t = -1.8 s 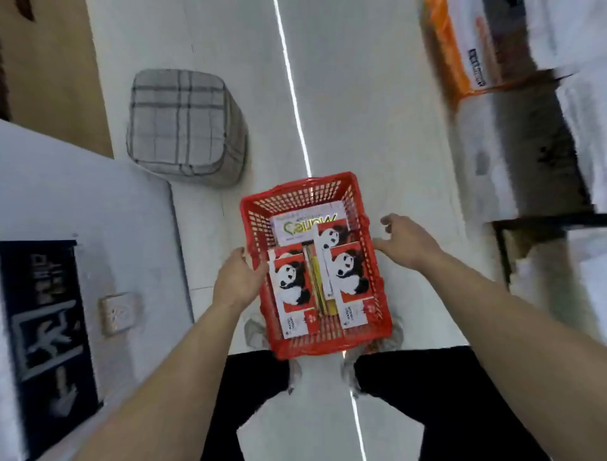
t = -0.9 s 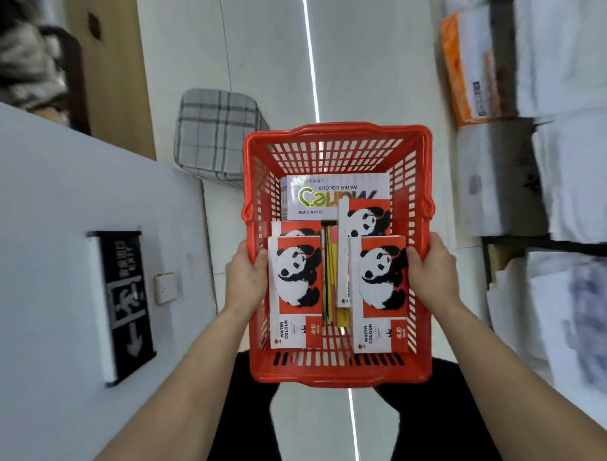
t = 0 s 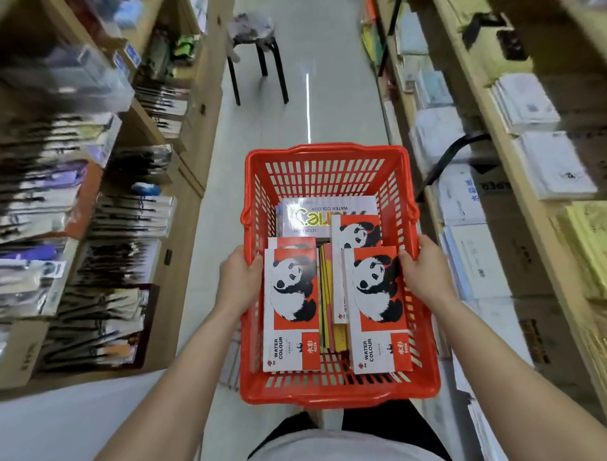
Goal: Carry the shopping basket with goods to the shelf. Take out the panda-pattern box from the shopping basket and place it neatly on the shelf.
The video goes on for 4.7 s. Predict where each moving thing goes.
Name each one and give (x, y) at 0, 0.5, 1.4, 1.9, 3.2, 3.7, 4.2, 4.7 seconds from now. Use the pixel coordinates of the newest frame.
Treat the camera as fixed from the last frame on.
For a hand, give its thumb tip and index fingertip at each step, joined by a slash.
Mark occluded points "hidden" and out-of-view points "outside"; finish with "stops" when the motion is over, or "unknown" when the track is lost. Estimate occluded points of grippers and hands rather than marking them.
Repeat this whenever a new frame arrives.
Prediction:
red plastic shopping basket: (336, 276) (310, 88) outside outside outside outside outside outside
stack of panda watercolour boxes: (291, 307) (284, 111) outside outside outside outside outside outside
stack of panda watercolour boxes: (375, 304) (343, 109) outside outside outside stops
stack of yellow and pink boxes: (331, 299) (312, 106) outside outside outside stops
white Marie's watercolour boxes: (328, 218) (298, 68) outside outside outside stops
left hand: (258, 251)/(258, 253) (252, 85)/(253, 91) outside outside outside outside outside outside
right hand: (402, 248)/(402, 241) (354, 69)/(354, 70) outside outside outside outside outside outside

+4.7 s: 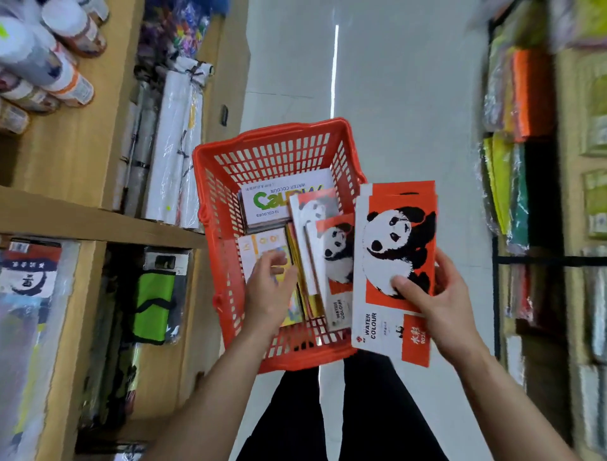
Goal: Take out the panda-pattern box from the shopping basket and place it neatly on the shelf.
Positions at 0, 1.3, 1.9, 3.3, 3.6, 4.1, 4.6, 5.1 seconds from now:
stack of panda watercolour boxes: (395, 274) (411, 275) (278, 386) hidden hidden hidden hidden hidden
stack of panda watercolour boxes: (332, 266) (327, 260) outside hidden hidden hidden hidden hidden
left hand: (296, 266)/(288, 254) (328, 256)/(314, 235) outside unknown
right hand: (390, 279)/(412, 247) (414, 276)/(427, 248) (287, 346)/(293, 238) unknown

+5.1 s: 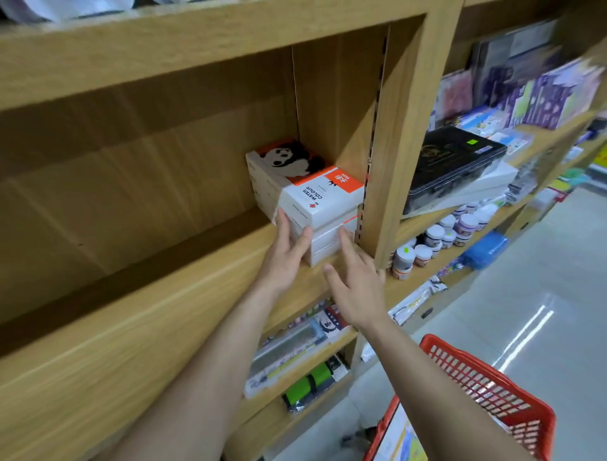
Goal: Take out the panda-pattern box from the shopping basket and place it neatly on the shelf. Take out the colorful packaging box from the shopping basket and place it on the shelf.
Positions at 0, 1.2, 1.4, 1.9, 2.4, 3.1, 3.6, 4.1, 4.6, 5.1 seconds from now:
red plastic shopping basket: (465, 418) (465, 418) (465, 418) (459, 406) (455, 410) (457, 425) (462, 434) (466, 442) stops
stack of white boxes with colourful painting: (403, 442) (403, 442) (406, 449) (404, 451) (402, 450) (402, 450) (421, 460) outside stops
left hand: (314, 224)/(288, 199) (396, 420)/(395, 401) (392, 421)/(389, 399) (395, 419)/(394, 400) (391, 420)/(392, 401) (390, 419)/(389, 400) (390, 419)/(391, 399) (417, 458)/(414, 435) outside/(384, 422) (399, 460)/(389, 423)
right hand: (327, 262)/(344, 225) outside (416, 460)/(426, 453) (401, 459)/(417, 451) (406, 450)/(421, 444) (405, 448)/(424, 444) (422, 454)/(438, 449) outside stops

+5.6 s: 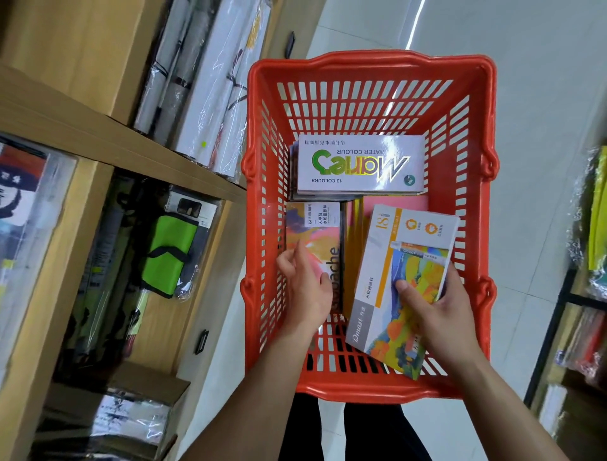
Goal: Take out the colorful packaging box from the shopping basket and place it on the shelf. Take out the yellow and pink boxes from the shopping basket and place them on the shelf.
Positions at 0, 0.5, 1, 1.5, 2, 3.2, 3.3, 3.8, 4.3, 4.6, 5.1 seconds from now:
stack of white boxes with colourful painting: (401, 288) (402, 288) (402, 293) (405, 292) (398, 304) hidden hidden hidden hidden hidden hidden
pink gouache box: (313, 255) (315, 255) (320, 259) (326, 260) (315, 292) hidden hidden hidden hidden hidden hidden
left hand: (319, 276)/(305, 242) (305, 267)/(281, 243) (315, 278)/(294, 242) (314, 274)/(317, 271) (320, 280)/(316, 258) unknown
right hand: (402, 284)/(417, 258) (401, 284)/(415, 257) (403, 286)/(417, 255) (405, 283)/(417, 253) (405, 290)/(392, 269) unknown

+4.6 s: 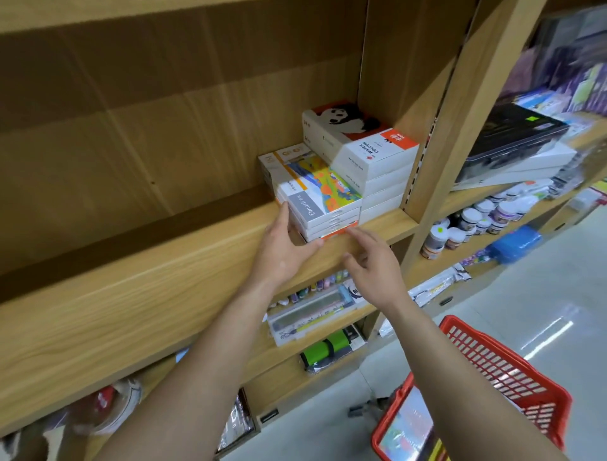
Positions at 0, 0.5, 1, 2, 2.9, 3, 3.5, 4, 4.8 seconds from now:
red plastic shopping basket: (472, 403) (472, 403) (472, 403) (471, 419) (475, 406) stops
stack of yellow and pink boxes: (434, 449) (434, 449) outside outside (315, 314) (281, 294) (253, 256) (248, 245) (251, 219)
left hand: (323, 240)/(291, 199) (416, 395)/(407, 374) (455, 450)/(433, 414) (479, 451)/(460, 406) (322, 323)/(298, 285) (274, 311)/(264, 286) (203, 249)/(218, 249) (250, 322)/(216, 266) (237, 270)/(214, 238)
right hand: (345, 254)/(347, 228) (501, 413)/(505, 407) outside outside (350, 322)/(373, 256) (303, 304)/(324, 241) (249, 243)/(247, 238) (262, 292)/(278, 239) (301, 289)/(310, 259)

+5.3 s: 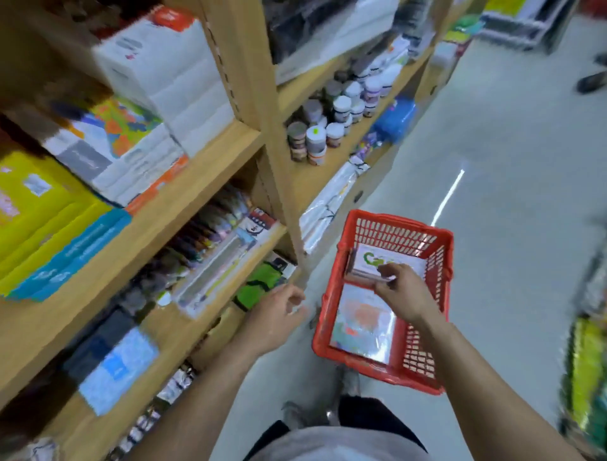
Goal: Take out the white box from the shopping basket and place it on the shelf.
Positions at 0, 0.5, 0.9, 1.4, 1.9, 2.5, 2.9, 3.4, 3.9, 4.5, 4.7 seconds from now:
red plastic shopping basket: (386, 300) (386, 300) (395, 283) (396, 289) (393, 285) (392, 287) (389, 293) (387, 299) stops
white Marie's watercolour boxes: (389, 265) (389, 265) (389, 265) (391, 260) (389, 252) (389, 249) (387, 258) (389, 279) (404, 283) (376, 255) (314, 254)
left hand: (306, 310)/(301, 302) (352, 261)/(345, 244) (365, 236)/(363, 211) (361, 247)/(364, 217) (361, 251)/(364, 218) (363, 247)/(365, 217) (363, 246)/(363, 218) (376, 260)/(373, 236) (402, 284)/(400, 274) (365, 261)/(360, 230) (302, 269)/(294, 215)
right hand: (374, 287)/(378, 276) (395, 297)/(401, 291) (391, 283)/(403, 291) (394, 265)/(413, 288) (388, 257)/(413, 276) (387, 252)/(417, 277) (383, 264)/(423, 281) (381, 291)/(430, 291) (403, 292)/(434, 284) (378, 250)/(392, 219) (323, 243)/(334, 198)

